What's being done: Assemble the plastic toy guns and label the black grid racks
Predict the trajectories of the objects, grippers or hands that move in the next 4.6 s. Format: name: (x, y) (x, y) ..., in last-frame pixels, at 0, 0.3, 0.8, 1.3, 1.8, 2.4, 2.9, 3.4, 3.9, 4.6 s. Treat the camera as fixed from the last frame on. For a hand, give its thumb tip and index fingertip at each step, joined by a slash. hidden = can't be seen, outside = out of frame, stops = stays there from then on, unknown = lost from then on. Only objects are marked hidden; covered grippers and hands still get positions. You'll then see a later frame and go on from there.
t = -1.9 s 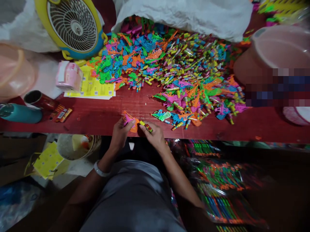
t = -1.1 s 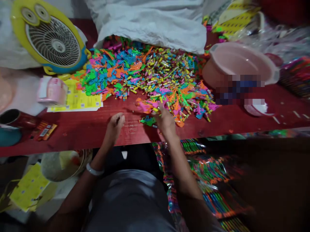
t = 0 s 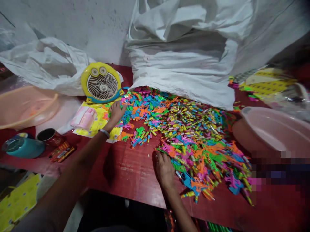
heap of colorful toy gun bodies: (132, 111) (130, 113) (132, 133) (133, 142) (128, 147) stops
blue and pink toy gun: hidden hidden hidden (145, 151) (150, 161) (137, 175) (127, 182) (127, 188) (128, 188) hidden
pink and green toy gun: hidden hidden hidden hidden hidden (127, 186) (127, 186) (127, 186) (127, 186) (127, 175)
small bunch of yellow toy barrels: hidden hidden hidden (157, 158) (160, 170) (158, 189) (145, 191) (145, 193) (144, 193) (159, 185)
left hand: (125, 105)/(120, 100) (129, 106)/(124, 100) (134, 125)/(131, 117) (129, 161)/(129, 148) (119, 161)/(123, 151) (135, 177)/(137, 174) (133, 182)/(133, 178) (136, 188)/(134, 188) (136, 188)/(132, 190) (131, 173)/(122, 167)
right hand: (156, 156)/(156, 152) (156, 156)/(156, 152) (156, 155)/(156, 152) (150, 154)/(151, 156) (149, 164)/(155, 170) (147, 181)/(147, 178) (135, 187)/(138, 182) (133, 192)/(135, 187) (133, 193)/(134, 189) (152, 179)/(153, 175)

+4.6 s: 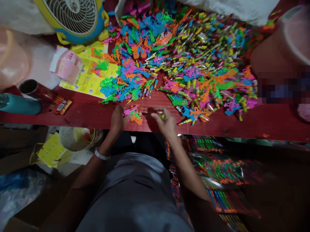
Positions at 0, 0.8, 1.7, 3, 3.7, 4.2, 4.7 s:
pink and green toy gun: (130, 111) (129, 118) (129, 122) (169, 88) stops
small bunch of yellow toy barrels: (161, 115) (147, 118) (139, 123) (148, 118) (148, 120) (144, 124) hidden
left hand: (133, 114)/(124, 111) (133, 112)/(131, 114) (134, 115)/(132, 116) (137, 117)/(136, 118) (140, 118)/(139, 120) (138, 119)/(136, 120) (139, 101)/(137, 93)
right hand: (154, 111)/(155, 110) (136, 121)/(138, 117) (136, 126)/(131, 119) (143, 119)/(141, 112) (141, 120)/(140, 117) (137, 124)/(134, 120) (170, 97)/(168, 87)

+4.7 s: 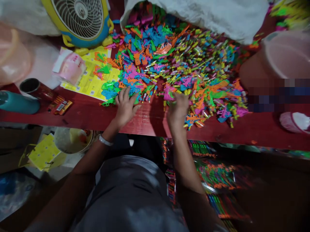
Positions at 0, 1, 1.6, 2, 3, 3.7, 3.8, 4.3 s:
bunch of multicolored toy barrels: hidden (143, 108) hidden hidden (140, 104) (143, 99) (148, 101) (139, 115)
left hand: (139, 105)/(138, 97) (126, 109)/(128, 103) (125, 112)/(128, 104) (125, 112)/(128, 103) (124, 112)/(126, 103) (122, 111)/(123, 104) (120, 110)/(121, 104) (120, 113)/(119, 107)
right hand: (169, 102)/(167, 93) (150, 105)/(147, 106) (157, 97)/(156, 96) (154, 96)/(154, 94) (142, 106)/(139, 103) (143, 100)/(144, 96) (144, 103)/(144, 98) (136, 116)/(135, 110)

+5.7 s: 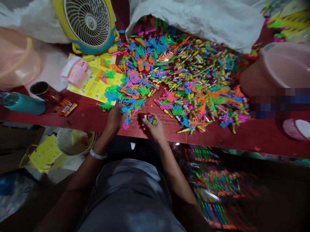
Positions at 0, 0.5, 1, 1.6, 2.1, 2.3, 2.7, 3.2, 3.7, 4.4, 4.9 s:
bunch of multicolored toy barrels: (152, 119) (158, 119) (151, 126) (148, 130) (155, 127) (200, 113) (147, 121) (144, 123) (146, 125) (146, 136) (172, 118)
green and blue toy gun: (138, 106) (143, 119) (132, 118) (132, 118) (139, 116) (193, 95) (189, 99) (189, 99) hidden hidden hidden
green toy gun: (105, 106) (105, 106) (105, 106) (105, 106) (105, 106) (109, 106) (118, 116) (122, 120) (133, 128) (136, 136) (177, 92)
left hand: (128, 113)/(127, 109) (142, 126)/(141, 114) (139, 120)/(136, 121) (137, 119)/(135, 121) unknown
right hand: (142, 118)/(146, 117) (146, 114)/(149, 122) (142, 125)/(146, 124) (139, 128)/(142, 128) (149, 122)/(152, 122) (186, 107)/(189, 107) (140, 121)/(143, 119) (135, 122)/(136, 120) (138, 125)/(137, 123) (144, 136)/(139, 133) (163, 114)/(166, 110)

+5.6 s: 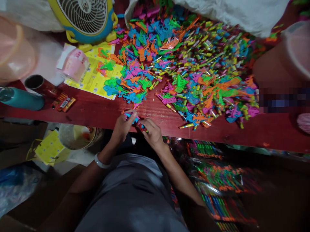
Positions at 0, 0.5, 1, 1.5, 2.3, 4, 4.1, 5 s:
bunch of multicolored toy barrels: (143, 128) (151, 122) (151, 124) (150, 128) (149, 117) (153, 122) (177, 113) (141, 119)
pink toy gun with blue trim: (132, 117) (136, 122) (135, 124) (137, 123) hidden hidden hidden hidden
blue toy gun: hidden hidden hidden (137, 99) (139, 116) (139, 117) (163, 100) hidden
blue toy gun: hidden hidden hidden hidden hidden hidden (121, 93) (126, 119)
left hand: (139, 113)/(138, 115) (142, 116)/(139, 122) (141, 119)/(136, 124) (142, 120)/(138, 121) (134, 115)/(140, 110) (140, 115)/(139, 118) unknown
right hand: (140, 125)/(138, 122) (142, 121)/(144, 120) (141, 123)/(143, 123) (142, 127)/(142, 125) (141, 113)/(143, 118) (148, 118)/(148, 116) (167, 110)/(167, 105) (133, 117)/(134, 116)

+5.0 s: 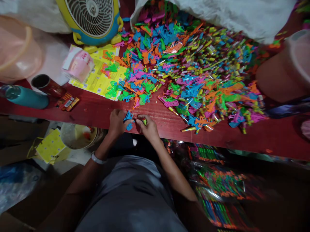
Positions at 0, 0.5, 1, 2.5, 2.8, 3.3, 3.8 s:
bunch of multicolored toy barrels: (143, 121) (144, 125) (146, 124) (165, 120) (171, 112) (142, 120) (146, 121)
blue toy gun: (128, 121) (134, 120) (135, 124) (152, 112) hidden hidden hidden
green toy gun with blue and orange trim: hidden hidden hidden hidden (128, 96) (136, 113) (131, 119)
left hand: (131, 117)/(127, 114) (138, 117)/(137, 118) (139, 119)/(137, 122) (136, 114)/(135, 111) (129, 102)/(127, 92) (134, 111)/(132, 110) (137, 112)/(136, 113)
right hand: (136, 119)/(137, 117) (139, 124)/(137, 123) (141, 123)/(138, 120) (159, 118)/(158, 116) (169, 109)/(169, 101) (136, 119)/(138, 118) (142, 122)/(139, 118)

